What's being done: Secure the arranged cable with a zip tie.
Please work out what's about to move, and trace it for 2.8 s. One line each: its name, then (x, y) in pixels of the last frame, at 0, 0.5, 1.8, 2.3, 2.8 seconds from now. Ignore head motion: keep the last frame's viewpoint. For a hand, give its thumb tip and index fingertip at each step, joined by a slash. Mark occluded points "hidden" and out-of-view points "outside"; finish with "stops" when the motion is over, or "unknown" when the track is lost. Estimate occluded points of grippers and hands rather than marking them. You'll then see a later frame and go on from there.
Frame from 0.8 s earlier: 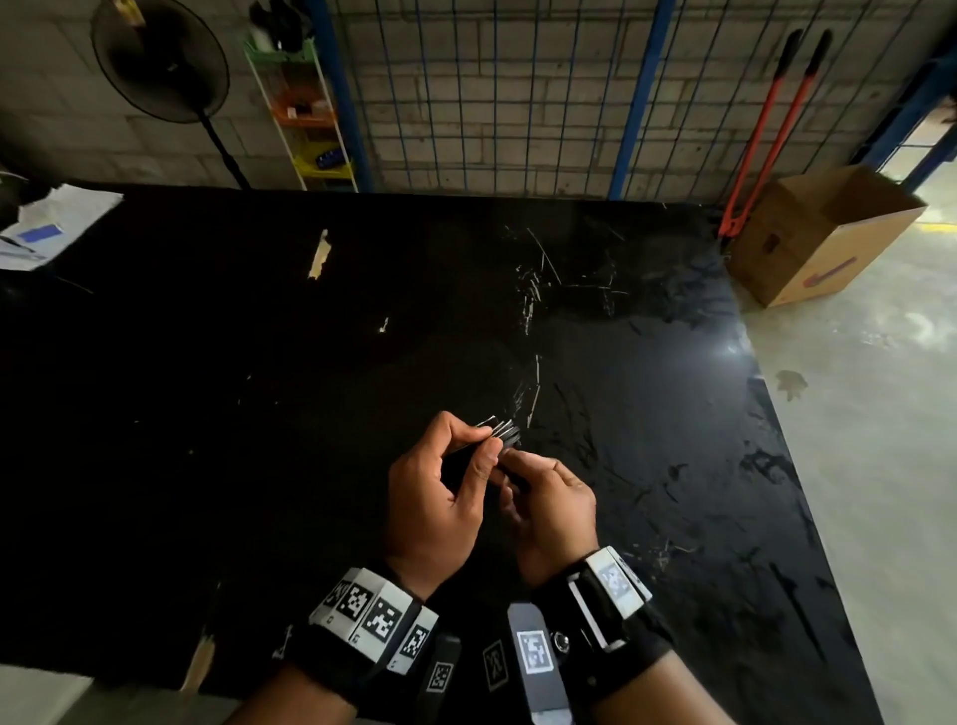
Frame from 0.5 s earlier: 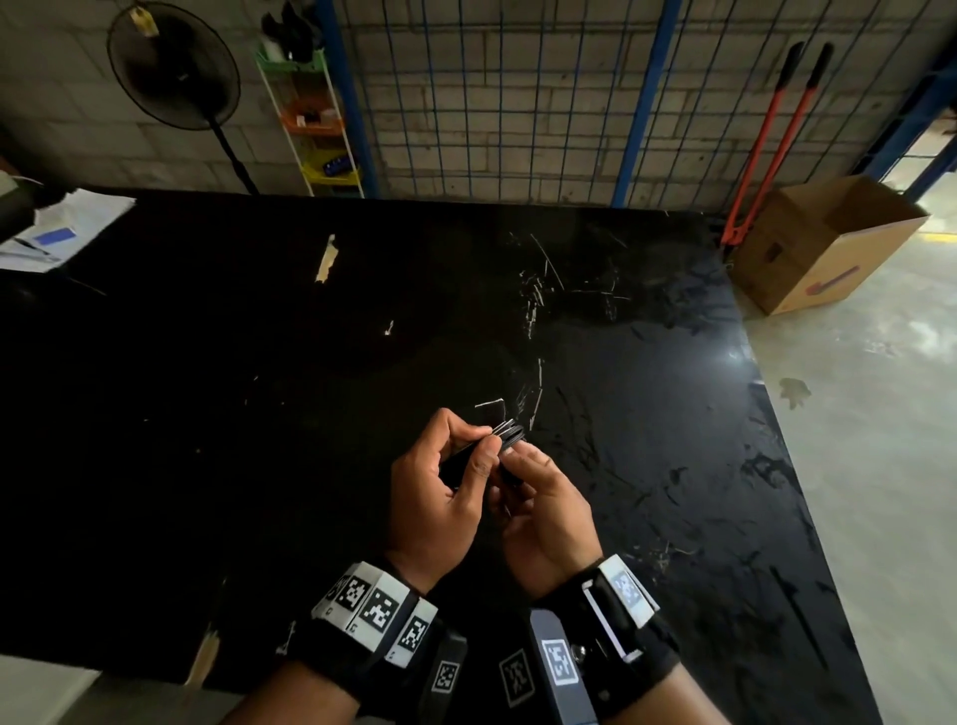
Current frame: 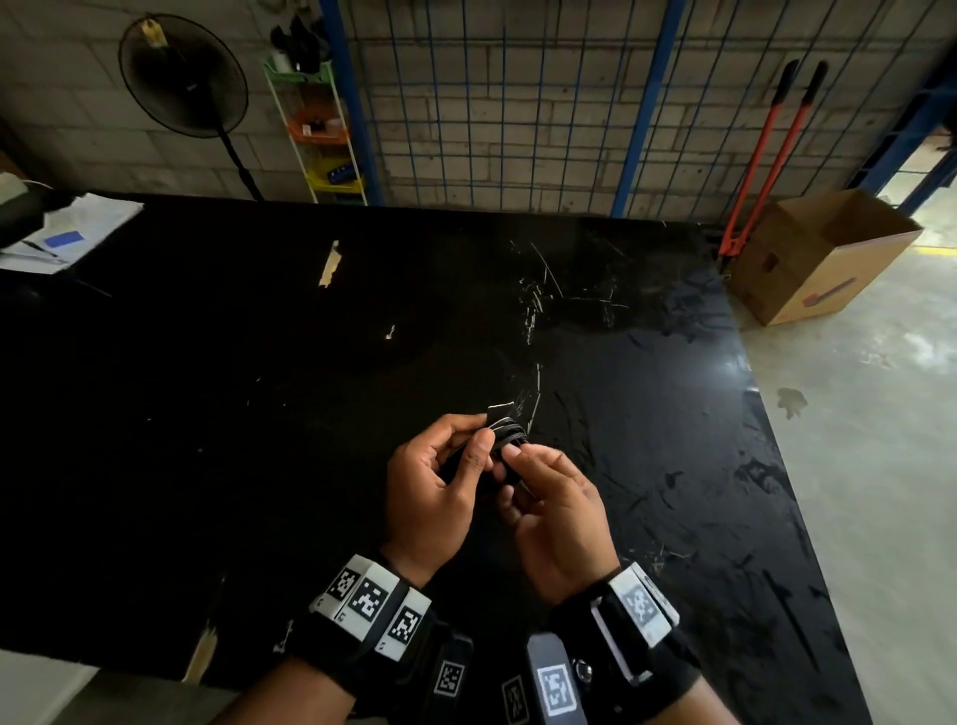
coiled black cable: (493, 450) (508, 460) (589, 499) (595, 481) (533, 491)
left hand: (484, 433)/(493, 425) (496, 439)/(502, 432) (590, 471)/(600, 467) (545, 496)/(534, 486) (483, 486)/(485, 491)
right hand: (503, 456)/(517, 451) (522, 475)/(520, 453) (616, 482)/(636, 471) (661, 482)/(657, 470) (584, 497)/(586, 492)

